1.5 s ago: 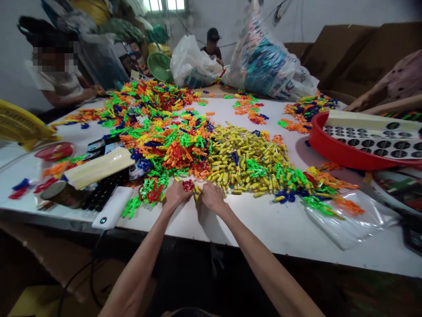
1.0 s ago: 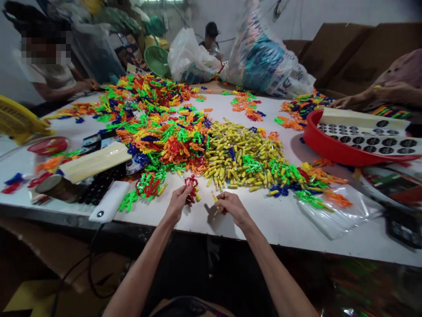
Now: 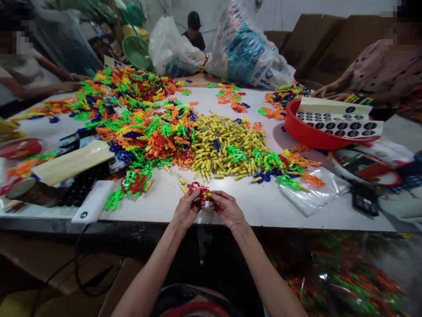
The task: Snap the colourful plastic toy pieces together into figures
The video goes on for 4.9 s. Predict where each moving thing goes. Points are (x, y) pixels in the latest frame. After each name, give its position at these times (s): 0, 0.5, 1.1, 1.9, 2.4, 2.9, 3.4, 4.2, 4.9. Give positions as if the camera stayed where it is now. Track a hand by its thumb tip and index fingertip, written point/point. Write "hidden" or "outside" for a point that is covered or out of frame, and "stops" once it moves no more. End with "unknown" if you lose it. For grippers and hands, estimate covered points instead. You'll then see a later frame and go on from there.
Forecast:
red plastic toy figure: (197, 192) (201, 192) (215, 185) hidden hidden hidden hidden hidden hidden
yellow plastic toy limbs: (208, 196) (210, 196) (225, 190) hidden hidden hidden hidden hidden hidden
orange plastic toy figure: hidden hidden hidden hidden hidden hidden hidden (178, 155) (196, 196)
left hand: (202, 190)/(201, 192) (205, 189)/(203, 192) (223, 186)/(222, 189) (221, 162)/(223, 159) (236, 156)/(238, 156) (255, 157)/(255, 149) (209, 164)/(209, 153) (183, 166)/(186, 164) (203, 196)/(201, 199)
right hand: (212, 196)/(211, 193) (211, 195)/(212, 193) (228, 193)/(229, 190) (271, 166)/(273, 164) (237, 174)/(231, 172) unknown

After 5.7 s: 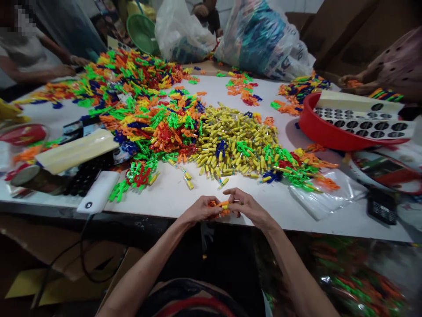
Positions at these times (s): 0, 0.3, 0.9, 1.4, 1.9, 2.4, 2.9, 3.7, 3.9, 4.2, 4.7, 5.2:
orange plastic toy figure: (218, 207) (288, 167) (288, 167) hidden hidden hidden hidden hidden hidden hidden hidden hidden
orange plastic toy figure: hidden hidden hidden (198, 175) (209, 186) (212, 186) (295, 164) (295, 164) (295, 164) hidden hidden hidden
yellow plastic toy limbs: hidden hidden (224, 180) (215, 182) (215, 190) (218, 190) hidden hidden hidden hidden hidden hidden
red plastic toy figure: hidden hidden (188, 154) (194, 168) (194, 168) (194, 168) (194, 167) (205, 180) (208, 185) (211, 187) (213, 189) (296, 161)
yellow plastic toy limbs: hidden hidden hidden hidden hidden hidden hidden (217, 183) (216, 187) (219, 188) (223, 189) hidden
left hand: (226, 207)/(223, 208) (183, 177)/(189, 171) (186, 160)/(183, 157) (203, 174)/(202, 177) (208, 182)/(208, 185) (214, 184)/(212, 188) (203, 169)/(197, 166) (207, 177)/(202, 175) (208, 181)/(204, 180) (210, 182)/(206, 181) (218, 186)/(212, 184) (178, 175)/(182, 173)
right hand: (227, 205)/(224, 194) (284, 178)/(288, 173) (226, 183)/(225, 178) (216, 185)/(214, 183) (220, 190)/(218, 189) (223, 190)/(221, 191) (288, 170)/(290, 169) (221, 184)/(217, 186) (222, 186)/(218, 188) (226, 186)/(222, 188) (228, 190)/(225, 191) (258, 170)/(259, 169)

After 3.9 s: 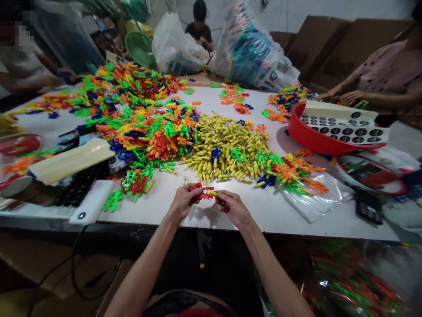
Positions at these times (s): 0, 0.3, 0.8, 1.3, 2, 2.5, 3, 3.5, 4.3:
red plastic toy figure: (204, 192) (207, 194) (209, 196) (287, 167) hidden hidden hidden hidden hidden
green plastic toy figure: hidden hidden hidden hidden hidden (186, 172) (205, 199) (209, 204) (217, 207)
yellow plastic toy limbs: hidden hidden hidden hidden hidden (208, 190) (219, 201) (225, 207) (233, 211)
left hand: (204, 188)/(201, 187) (206, 190)/(203, 189) (214, 193)/(209, 191) (175, 183)/(179, 181) (172, 176)/(174, 174) (187, 177)/(190, 174) (207, 202)/(207, 195) (210, 206)/(212, 200) (222, 208)/(223, 201)
right hand: (218, 193)/(214, 195) (221, 193)/(218, 195) (224, 197)/(221, 198) (252, 177)/(253, 176) (201, 188)/(197, 184) (209, 186)/(214, 186) (221, 193)/(219, 194) (224, 199)/(222, 202) (233, 201)/(236, 210)

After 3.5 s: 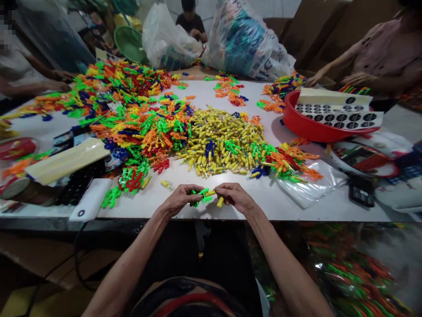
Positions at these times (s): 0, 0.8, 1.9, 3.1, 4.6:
green plastic toy figure: (202, 196) (211, 199) (210, 195) (219, 201) hidden
yellow plastic toy limbs: (218, 198) (227, 202) (219, 196) (225, 201) hidden
left hand: (203, 197)/(206, 192) (215, 199)/(217, 193) (209, 195)/(211, 188) (220, 199)/(220, 190) (197, 185)/(197, 188)
right hand: (216, 190)/(215, 193) (225, 192)/(229, 201) (224, 191)/(221, 189) (231, 199)/(229, 195) (209, 189)/(207, 185)

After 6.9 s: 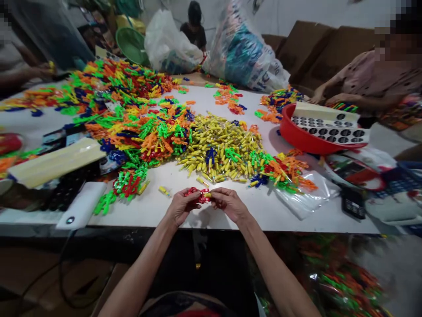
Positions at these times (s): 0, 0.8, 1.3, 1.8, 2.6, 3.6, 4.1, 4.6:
red plastic toy figure: (197, 196) (202, 202) (200, 200) (266, 169) (262, 172) hidden hidden hidden
red plastic toy figure: (131, 185) (131, 185) (131, 185) (143, 191) (169, 204) (194, 212) (204, 209) (282, 161)
yellow plastic toy limbs: hidden hidden hidden hidden (187, 197) (204, 209) (210, 207) hidden
left hand: (202, 192)/(200, 191) (203, 198)/(203, 198) (209, 198)/(205, 200) (138, 191)/(133, 184) (179, 202)/(177, 202) (204, 211)/(203, 209) (209, 210)/(206, 207) (155, 177)/(149, 175)
right hand: (213, 193)/(210, 193) (213, 194)/(213, 201) (212, 195)/(214, 204) (261, 175)/(262, 175) (188, 195)/(190, 200) (208, 203)/(215, 214) (213, 199)/(219, 211) (288, 164)/(286, 162)

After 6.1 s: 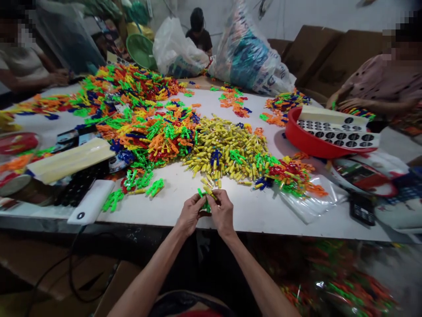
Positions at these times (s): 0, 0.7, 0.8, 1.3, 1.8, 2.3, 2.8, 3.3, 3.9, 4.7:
green plastic toy figure: (204, 203) (213, 208) (213, 208) (213, 211) (214, 213) (283, 163) (283, 163) hidden hidden hidden
yellow plastic toy limbs: (210, 191) (219, 205) (220, 205) (219, 209) (222, 211) hidden hidden hidden hidden hidden
green plastic toy figure: (155, 188) (155, 188) (155, 188) (155, 188) (155, 188) (159, 182) (190, 195) (199, 201) (202, 201) hidden
yellow plastic toy limb: hidden hidden hidden hidden hidden hidden (160, 194) (160, 194) (160, 194) (171, 198)
left hand: (207, 196)/(208, 196) (213, 207)/(211, 211) (214, 208)/(212, 211) (217, 213)/(214, 215) (222, 213)/(219, 212) (163, 187)/(164, 181) (194, 193)/(191, 195) (201, 195)/(199, 198) (209, 197)/(204, 198) (159, 201)/(164, 196)
right hand: (207, 196)/(210, 195) (225, 201)/(224, 206) (225, 202)/(225, 207) (224, 209)/(222, 208) (227, 211)/(226, 211) (231, 185)/(232, 182) (214, 200)/(215, 202) (211, 205)/(209, 203) (212, 204)/(214, 199) (178, 201)/(175, 203)

